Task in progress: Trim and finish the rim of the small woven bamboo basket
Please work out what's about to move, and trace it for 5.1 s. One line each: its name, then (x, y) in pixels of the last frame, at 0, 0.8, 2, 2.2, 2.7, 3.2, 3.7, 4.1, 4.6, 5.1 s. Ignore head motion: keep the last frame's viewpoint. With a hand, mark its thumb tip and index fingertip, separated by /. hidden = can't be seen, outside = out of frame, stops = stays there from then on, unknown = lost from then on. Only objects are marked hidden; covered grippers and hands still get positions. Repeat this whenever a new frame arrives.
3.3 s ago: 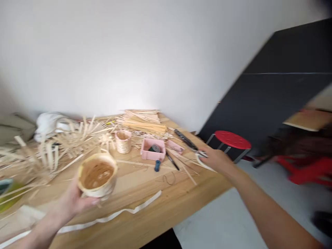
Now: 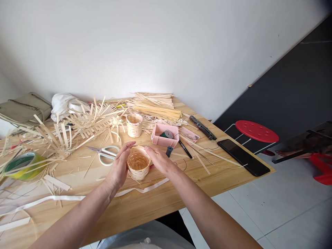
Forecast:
long white flexible strip: (80, 198) (67, 199) (122, 201) (82, 205) (80, 205) (71, 207) (87, 205) (78, 207) (81, 205) (76, 204)
right hand: (145, 146)/(136, 150) (157, 189)/(157, 193) (156, 166)/(158, 169) (163, 169)/(161, 173) (167, 186)/(166, 193) (164, 194)/(163, 199) (158, 200)/(158, 208) (157, 161)/(157, 166) (151, 162)/(146, 167) (149, 165)/(146, 173)

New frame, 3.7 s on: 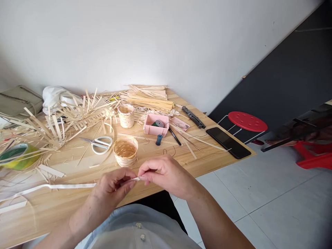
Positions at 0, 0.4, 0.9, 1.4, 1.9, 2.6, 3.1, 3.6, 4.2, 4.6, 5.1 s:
long white flexible strip: (78, 185) (69, 185) (73, 185) (68, 185) stops
left hand: (136, 181)/(137, 183) (123, 158)/(126, 158) (121, 161)/(125, 160) (112, 159)/(116, 158) (123, 159)/(125, 161) (123, 158)/(127, 160) (121, 158)/(124, 155) (121, 158)/(125, 159) (121, 157)/(125, 159) (121, 156)/(124, 159) (120, 155)/(124, 155)
right hand: (142, 177)/(140, 183) (143, 145)/(143, 149) (138, 147)/(133, 151) (137, 150)/(133, 157) (133, 154)/(128, 159) (132, 153)/(125, 160) (129, 151)/(124, 156) (130, 151)/(127, 157) (127, 154)/(127, 156) (129, 154)/(124, 154) (127, 154)/(125, 156)

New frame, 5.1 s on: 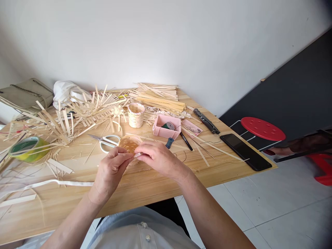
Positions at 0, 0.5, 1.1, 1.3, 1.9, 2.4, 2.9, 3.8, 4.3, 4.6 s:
thin dark wire: (181, 156) (181, 156) (181, 156) (181, 156) (181, 156) (181, 156) (181, 156) (181, 156) (171, 155) (163, 155)
left hand: (131, 157)/(135, 157) (129, 157)/(134, 157) (132, 155)/(133, 160) (132, 155)/(134, 158) (131, 155)/(134, 158) (132, 156)/(133, 156) (129, 156)/(134, 157) (129, 157)/(133, 157) (131, 156)/(134, 156) (128, 147)/(127, 148)
right hand: (137, 156)/(135, 158) (136, 155)/(133, 158) (135, 155)/(134, 160) (135, 154)/(135, 159) (136, 154)/(134, 157) (135, 152)/(133, 158) (135, 153)/(134, 157) (134, 153)/(133, 156) (177, 152)/(176, 157) (177, 154)/(172, 159)

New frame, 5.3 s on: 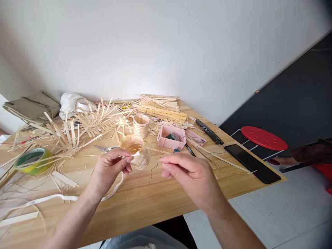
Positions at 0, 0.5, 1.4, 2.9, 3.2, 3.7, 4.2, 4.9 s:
small woven bamboo basket: (135, 150) (129, 148) (135, 154) (150, 160) (149, 158) (148, 162) (149, 165) (147, 161)
long white flexible strip: (72, 198) (73, 198) (64, 199) (91, 206) (92, 205) (91, 205) (91, 204) (93, 201)
thin dark wire: (155, 168) (128, 157) hidden (163, 184) (163, 183) (161, 178) (162, 182) (159, 163)
left hand: (135, 158)/(133, 158) (134, 158)/(132, 161) (134, 174)/(141, 174) (148, 169)/(154, 176) (151, 169)/(152, 173) (149, 168)/(150, 172) (150, 170)/(149, 175) (148, 164)/(143, 163)
right hand: (168, 163)/(161, 164) (142, 162)/(133, 164) (149, 161)/(151, 173) (153, 160)/(159, 173) (152, 161)/(158, 173) (152, 159)/(154, 166) (152, 163)/(154, 169) (168, 150)/(156, 146)

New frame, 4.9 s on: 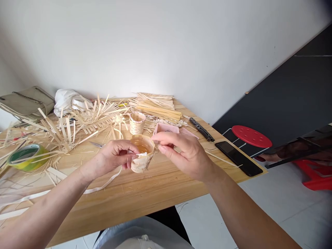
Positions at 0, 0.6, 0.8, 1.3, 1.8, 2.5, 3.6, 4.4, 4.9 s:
long white flexible strip: (90, 191) (93, 190) (93, 189) (92, 189) (93, 189) (94, 189) (98, 187) (91, 189) (92, 190)
thin dark wire: (152, 154) (147, 165) (147, 167) (147, 168) (149, 167) (147, 167) (149, 165) (151, 154) (154, 159)
right hand: (161, 143)/(150, 140) (151, 150)/(155, 161) (150, 149)/(154, 160) (151, 151)/(152, 161) (152, 153)/(151, 160) (152, 154)/(150, 160) (147, 152)/(145, 158) (163, 137)/(149, 132) (151, 143)/(153, 156)

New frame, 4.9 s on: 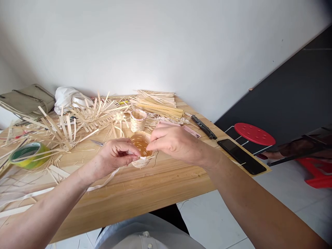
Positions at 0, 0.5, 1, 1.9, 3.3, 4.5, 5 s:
small woven bamboo basket: (141, 149) (141, 149) (141, 149) (140, 150) (141, 153) (131, 134) (138, 141)
long white flexible strip: (92, 189) (92, 188) (92, 188) (94, 188) (90, 190) (54, 189) (67, 188)
thin dark wire: (156, 157) (155, 159) (154, 161) (155, 165) (151, 164) hidden hidden
left hand: (142, 158)/(141, 159) (139, 157)/(142, 161) (138, 157)/(141, 162) (141, 159)/(146, 165) (140, 160)/(144, 164) (130, 145)/(134, 147) (137, 152)/(140, 155)
right hand: (153, 141)/(154, 155) (153, 144)/(159, 160) (154, 145)/(153, 159) (145, 154)/(151, 167) (146, 150)/(153, 162) (137, 143)/(138, 150) (137, 162)/(138, 167)

